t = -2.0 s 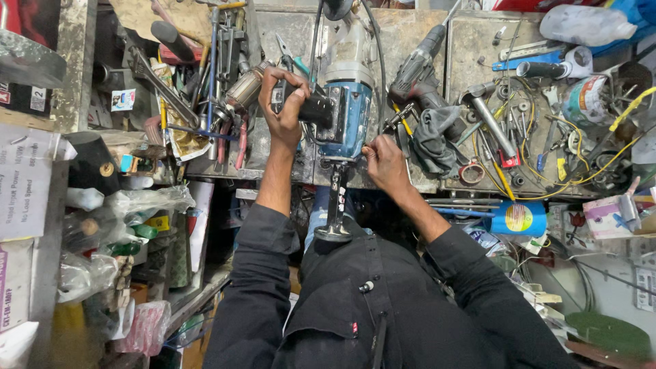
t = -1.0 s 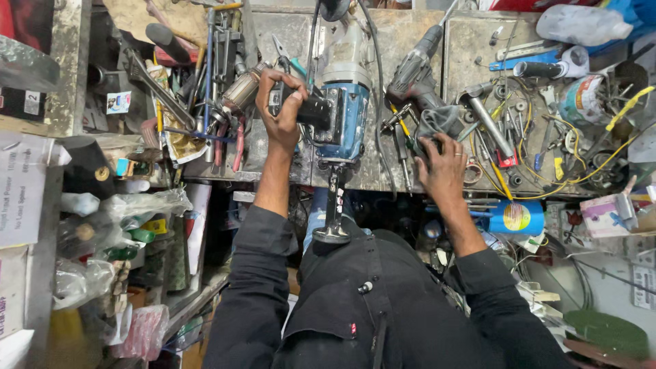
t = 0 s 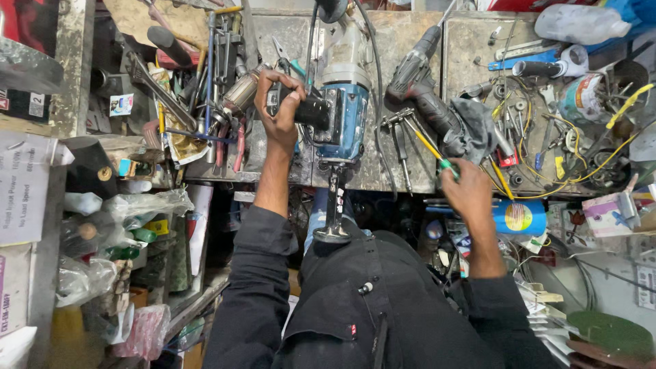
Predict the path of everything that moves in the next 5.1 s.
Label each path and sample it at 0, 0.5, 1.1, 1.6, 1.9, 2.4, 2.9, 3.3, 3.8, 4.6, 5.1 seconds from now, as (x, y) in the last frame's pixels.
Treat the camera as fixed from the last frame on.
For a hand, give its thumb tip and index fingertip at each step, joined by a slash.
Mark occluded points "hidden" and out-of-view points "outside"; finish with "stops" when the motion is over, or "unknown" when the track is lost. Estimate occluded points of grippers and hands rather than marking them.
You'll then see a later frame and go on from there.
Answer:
green-handled screwdriver with yellow shaft: (435, 152) (415, 176) (422, 156) stops
right hand: (446, 166)/(450, 157) (427, 193)/(433, 179) (439, 170)/(442, 156) (444, 164)/(450, 156) (442, 166)/(448, 151) (441, 160)/(448, 147) (440, 167)/(441, 151) (439, 152)/(451, 164) (441, 155)/(446, 157) (440, 158)/(447, 151) (438, 155)/(441, 147)

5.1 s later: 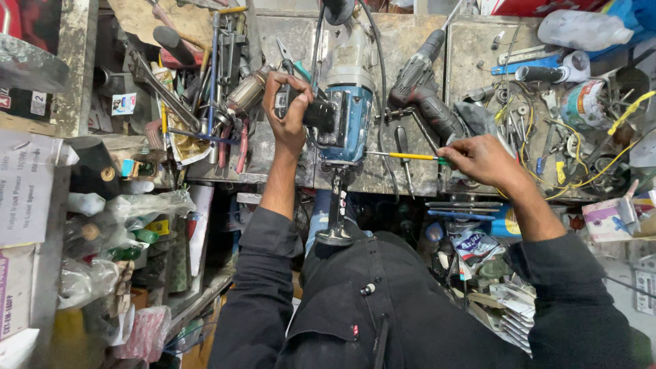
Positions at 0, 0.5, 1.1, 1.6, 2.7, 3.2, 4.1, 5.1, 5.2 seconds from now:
blue and silver electric mixer drill: (346, 108) (346, 107) (346, 107) (346, 108) (368, 105) (357, 101) (368, 102) stops
green-handled screwdriver with yellow shaft: (424, 157) (423, 157) (424, 158) (491, 124) (477, 136) stops
left hand: (301, 97)/(294, 89) (302, 97)/(296, 89) (301, 96)/(294, 89) (302, 99)/(293, 84) (459, 117)/(445, 108) (459, 127)/(447, 120) (497, 135)/(479, 110) (316, 102)/(321, 99) (315, 100)/(320, 98)
right hand: (440, 158)/(443, 151) (440, 169)/(443, 153) (439, 168)/(446, 158) (488, 149)/(500, 133) (355, 153)/(374, 141) (350, 149)/(368, 137) (422, 182)/(422, 174) (454, 187)/(456, 178) (454, 187)/(456, 179)

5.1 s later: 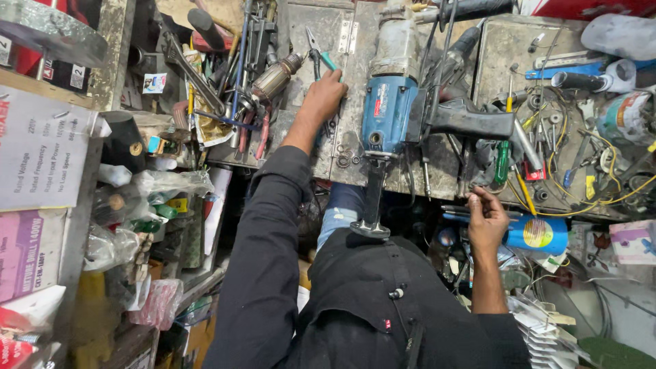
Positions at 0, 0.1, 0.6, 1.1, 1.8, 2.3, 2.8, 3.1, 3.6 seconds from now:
small carbon brush: hidden hidden hidden (353, 91) (398, 170) (406, 180) (398, 188) (383, 159) (372, 134)
left hand: (338, 94)/(344, 92) (338, 93)/(343, 91) (339, 89)/(343, 83) (351, 95)/(349, 88) (393, 173)/(396, 165) (400, 182)/(403, 176) (394, 190)/(399, 181) (376, 162)/(378, 156) (368, 131)/(368, 127)
right hand: (471, 192)/(475, 184) (471, 192)/(474, 185) (460, 182)/(461, 173) (459, 184)/(460, 176) (401, 176)/(403, 163) (408, 188)/(409, 178) (403, 189)/(401, 179) (408, 181)/(403, 172) (422, 186)/(417, 178)

